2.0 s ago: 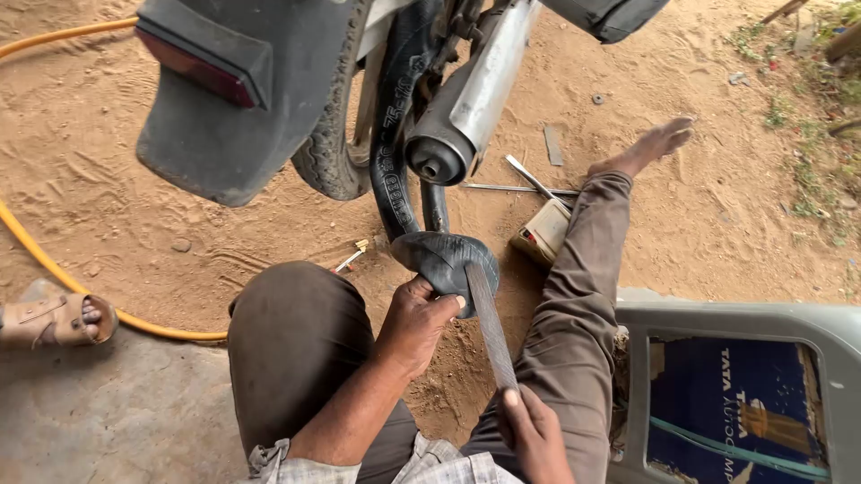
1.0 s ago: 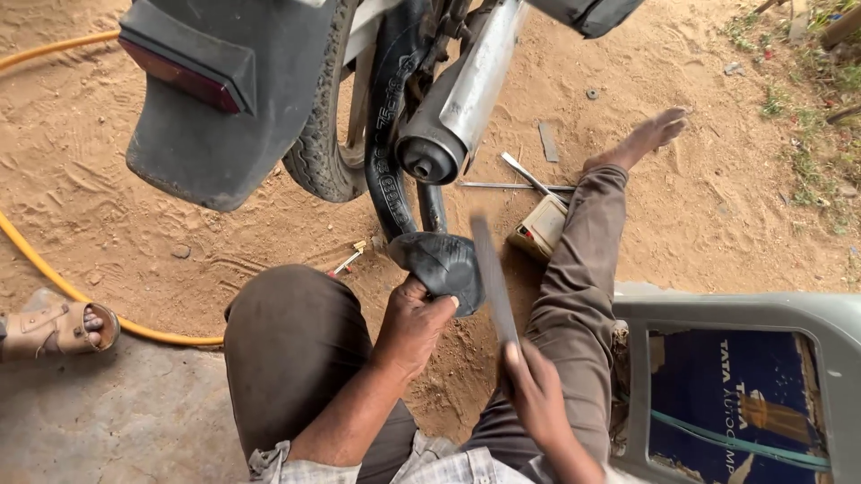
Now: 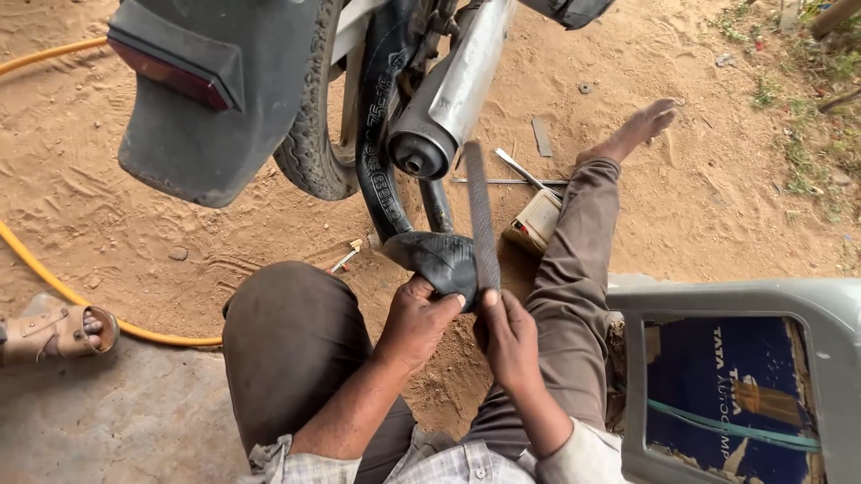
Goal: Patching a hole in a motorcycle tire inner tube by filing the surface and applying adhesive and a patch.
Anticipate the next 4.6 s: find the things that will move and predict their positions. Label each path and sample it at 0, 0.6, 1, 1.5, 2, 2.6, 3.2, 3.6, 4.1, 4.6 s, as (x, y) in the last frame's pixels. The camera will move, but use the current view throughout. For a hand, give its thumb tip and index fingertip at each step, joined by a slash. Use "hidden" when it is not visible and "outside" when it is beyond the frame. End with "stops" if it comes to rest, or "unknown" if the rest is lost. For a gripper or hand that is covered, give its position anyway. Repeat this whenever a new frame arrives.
black rubber inner tube: (435, 258) (430, 258) (431, 255) (427, 253) (430, 254) (429, 257) (427, 246) (419, 246) (419, 247) (428, 250)
flat metal file: (482, 219) (479, 212) (473, 278) (477, 313) (487, 319) (471, 263) (493, 262) (469, 279) (460, 290) (478, 311)
left hand: (463, 298)/(468, 285) (457, 298)/(463, 283) (453, 296)/(463, 288) (455, 295)/(463, 285) (452, 297)/(459, 287) (440, 283)/(445, 281) (410, 257)/(433, 255) (421, 263)/(426, 267) (423, 261)/(430, 273) (445, 288)/(445, 278)
right hand: (492, 294)/(482, 316) (490, 290)/(480, 311) (486, 341)/(482, 365) (495, 373)/(491, 392) (511, 372)/(502, 389) (493, 326)/(485, 347) (506, 330)/(493, 346) (491, 342)/(486, 315) (485, 357)/(487, 320) (505, 382)/(505, 348)

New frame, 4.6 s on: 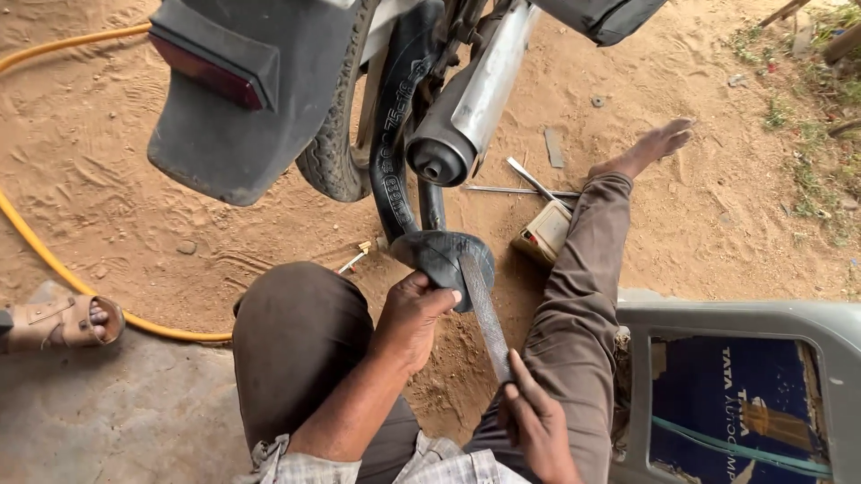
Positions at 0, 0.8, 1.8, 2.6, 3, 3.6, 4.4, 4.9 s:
flat metal file: (486, 319) (467, 233) (478, 293) (488, 214) (478, 266) (478, 254) (491, 230) (478, 216)
right hand: (510, 391)/(511, 356) (485, 314)/(491, 278) (498, 367)/(502, 330) (498, 293)/(509, 257) (497, 344)/(503, 306) (495, 329)/(503, 292) (504, 309)/(515, 271) (491, 300)/(502, 263)

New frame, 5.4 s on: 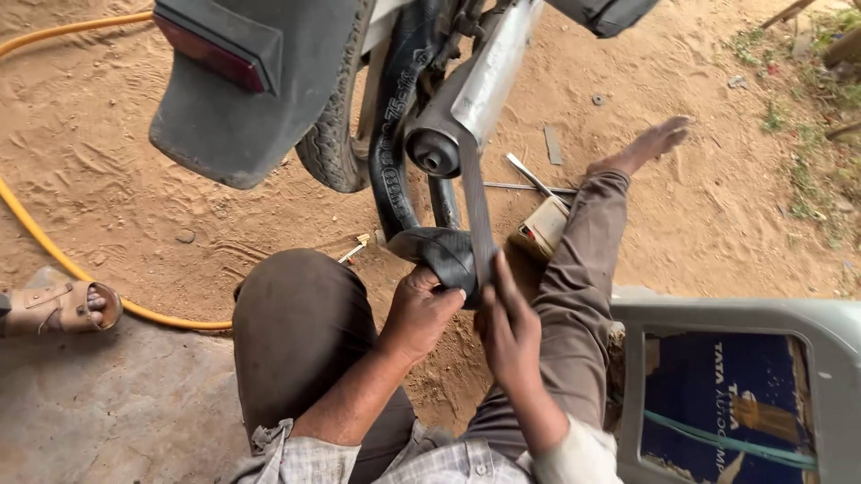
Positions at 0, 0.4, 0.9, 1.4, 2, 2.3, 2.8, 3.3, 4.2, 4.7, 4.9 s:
black rubber inner tube: (439, 251) (443, 246) (436, 245) (442, 247) (435, 246) (436, 248) (444, 251) (437, 256) (470, 246) (448, 240) (451, 245)
flat metal file: (476, 210) (488, 301) (483, 307) (493, 281) (486, 290) (463, 233) (501, 295) (492, 305) hidden hidden (503, 316)
left hand: (461, 295)/(470, 284) (459, 290)/(463, 272) (461, 286)/(461, 275) (458, 287)/(461, 269) (448, 286)/(453, 268) (451, 287)/(462, 267) (441, 274)/(447, 279) (407, 257)/(426, 260) (464, 287)/(485, 279) (411, 256)/(435, 267) (423, 252)/(436, 260)
right hand: (487, 294)/(498, 256) (509, 375)/(514, 341) (503, 373)/(508, 335) (514, 355)/(519, 318) (510, 363)/(513, 324) (483, 307)/(493, 271) (490, 326)/(487, 330) (482, 327)/(482, 334) (419, 312)/(420, 303) (454, 324)/(458, 325) (510, 324)/(511, 330)

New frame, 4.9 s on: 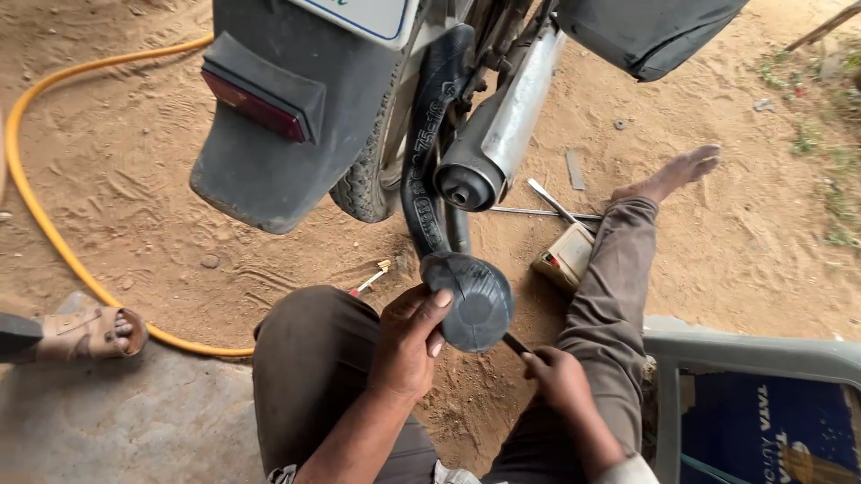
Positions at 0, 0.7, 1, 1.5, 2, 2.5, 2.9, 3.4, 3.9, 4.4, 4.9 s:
black rubber inner tube: (468, 286) (474, 284) (465, 274) (449, 274) (440, 269) (445, 267) (450, 273) (462, 279) stops
flat metal file: (517, 347) (530, 298) (564, 281) (489, 273) (481, 325) (491, 319) (474, 214) (481, 237) (484, 284) (490, 321) (493, 336)
left hand: (440, 293)/(452, 301) (430, 283)/(442, 289) (461, 304)/(462, 278) (458, 307)/(456, 283) (453, 299)/(452, 277) (458, 302)/(458, 282) (466, 309)/(470, 289) (483, 324)/(491, 303) (477, 319)/(481, 301) (469, 314)/(473, 291) (470, 313)/(472, 290)
right hand: (523, 356)/(524, 362) (538, 343)/(533, 351) (550, 344)/(547, 351) (507, 356)/(514, 315) (515, 406)/(513, 369) (518, 394)/(519, 355) (490, 310)/(499, 269) (495, 335)/(504, 294) (503, 371)/(508, 330) (511, 411)/(513, 371) (518, 422)/(522, 385)

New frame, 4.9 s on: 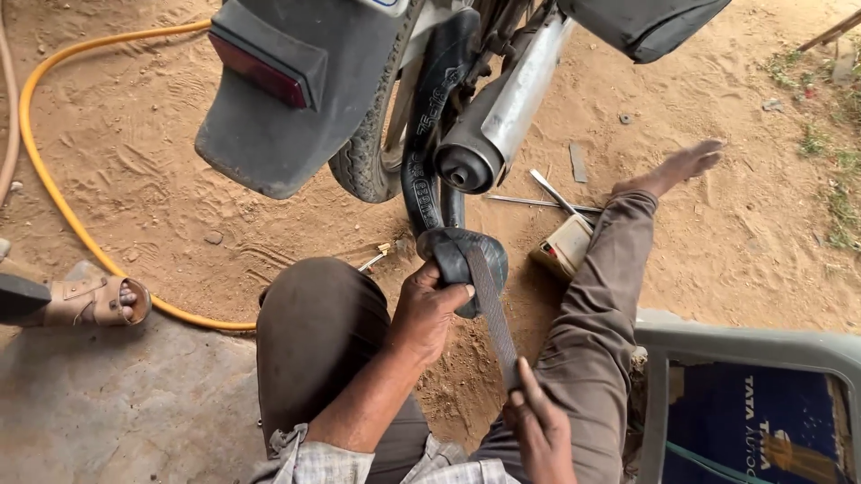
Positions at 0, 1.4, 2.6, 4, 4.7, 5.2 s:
flat metal file: (494, 317) (471, 225) (477, 223) (482, 273) (492, 323) (498, 291)
left hand: (471, 289)/(474, 267) (478, 297)/(485, 288) (476, 295)/(482, 277) (468, 291)/(473, 274) (465, 290)/(472, 274) (468, 300)/(477, 283)
right hand: (516, 400)/(521, 365) (492, 316)/(500, 278) (494, 315)/(505, 276) (508, 356)/(515, 317) (519, 399)/(521, 363) (525, 377)/(530, 337)

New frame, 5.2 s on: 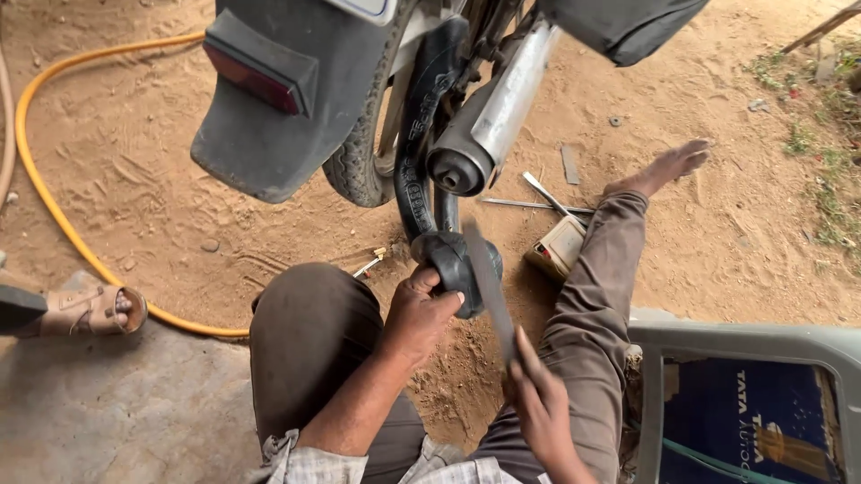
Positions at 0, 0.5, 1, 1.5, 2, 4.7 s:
black rubber inner tube: (452, 258) (451, 262) (449, 261) (454, 265) (448, 261) (479, 297)
flat metal file: (490, 289) (494, 238) (479, 206) (475, 236) (468, 291) (554, 248)
left hand: (459, 298)/(468, 281) (457, 300)/(465, 277) (458, 299)/(465, 280) (466, 304)/(476, 285) (456, 298)/(462, 277) (349, 379)/(352, 348)
right hand: (518, 373)/(522, 334) (510, 320)/(518, 284) (488, 301)/(503, 264) (490, 320)/(500, 285) (500, 360)/(503, 325) (518, 320)/(521, 326)

